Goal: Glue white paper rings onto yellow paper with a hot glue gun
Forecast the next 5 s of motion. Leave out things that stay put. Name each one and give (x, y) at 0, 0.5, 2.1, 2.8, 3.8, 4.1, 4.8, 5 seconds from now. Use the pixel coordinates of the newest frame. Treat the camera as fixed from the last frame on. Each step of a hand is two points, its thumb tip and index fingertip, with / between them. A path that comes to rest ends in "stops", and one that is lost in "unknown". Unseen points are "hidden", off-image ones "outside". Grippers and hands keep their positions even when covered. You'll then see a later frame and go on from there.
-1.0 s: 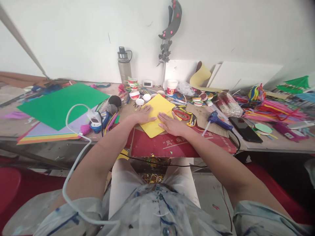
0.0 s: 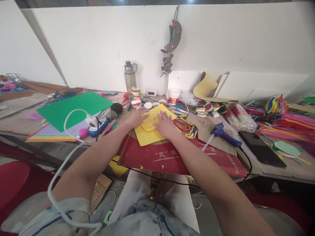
yellow paper sheet: (157, 117) (157, 117) (155, 119) (159, 116) (154, 127) (152, 132) stops
yellow paper sheet: (148, 137) (161, 142) stops
white paper ring: (136, 102) (136, 102) (136, 102) (136, 102) (136, 102) (136, 102) (136, 99) (136, 95)
left hand: (149, 114)/(150, 113) (148, 119)/(148, 115) (149, 119)/(150, 114) (153, 114)/(151, 112) (150, 118)/(153, 115) (143, 109)/(143, 111) (136, 102)/(136, 102) (135, 97)/(135, 97)
right hand: (153, 122)/(158, 114) (153, 126)/(158, 120) (163, 117)/(164, 124) (177, 108)/(184, 103) (174, 117)/(176, 123) (168, 119)/(171, 122) (160, 125)/(162, 128) (160, 125)/(163, 129)

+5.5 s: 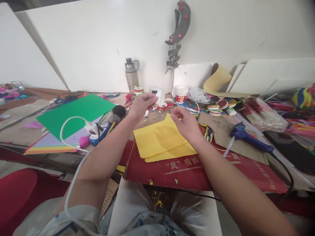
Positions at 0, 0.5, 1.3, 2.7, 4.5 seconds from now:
white paper ring: (160, 98) (175, 106) (162, 100) (159, 102) (142, 96)
red and yellow handled scissors: hidden hidden hidden (196, 93) (156, 100)
thin white paper strip: hidden hidden hidden (189, 117) (195, 111)
left hand: (161, 97)/(157, 101) (177, 113)/(170, 114) (168, 102)/(162, 104) (161, 103)/(158, 105) (153, 88)/(151, 96)
right hand: (171, 115)/(171, 115) (175, 107)/(178, 111) (188, 103)/(188, 102) (186, 95)/(187, 94) (196, 119)/(192, 118)

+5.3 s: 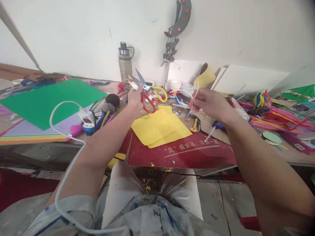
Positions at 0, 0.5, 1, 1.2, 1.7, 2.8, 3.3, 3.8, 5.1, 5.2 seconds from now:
white paper ring: (134, 85) (133, 85) (132, 84) (132, 84) (133, 83) (134, 84) (134, 84) (138, 83) (142, 84) (141, 84)
thin white paper strip: (195, 92) (161, 185) hidden hidden hidden hidden hidden hidden hidden hidden

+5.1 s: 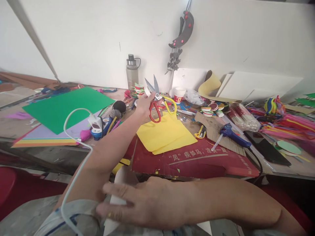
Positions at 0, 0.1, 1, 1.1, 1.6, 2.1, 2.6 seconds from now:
white paper ring: (148, 92) (147, 92) (146, 91) (146, 91) (150, 93) (159, 93) (158, 91)
red and yellow handled scissors: (158, 98) (158, 98) (157, 98) (157, 98) (160, 100) (174, 103) (174, 108)
left hand: (158, 88)/(155, 93) (158, 88)/(154, 94) (156, 87)/(152, 94) (156, 87)/(152, 94) (159, 92)/(159, 94) (166, 90)/(163, 94) (159, 87)/(156, 93)
right hand: (124, 218)/(101, 217) (125, 215)/(109, 204) (127, 230)/(118, 234) (127, 227)/(117, 230) (165, 112)/(167, 96) (168, 114)/(175, 98) (168, 109)/(168, 109)

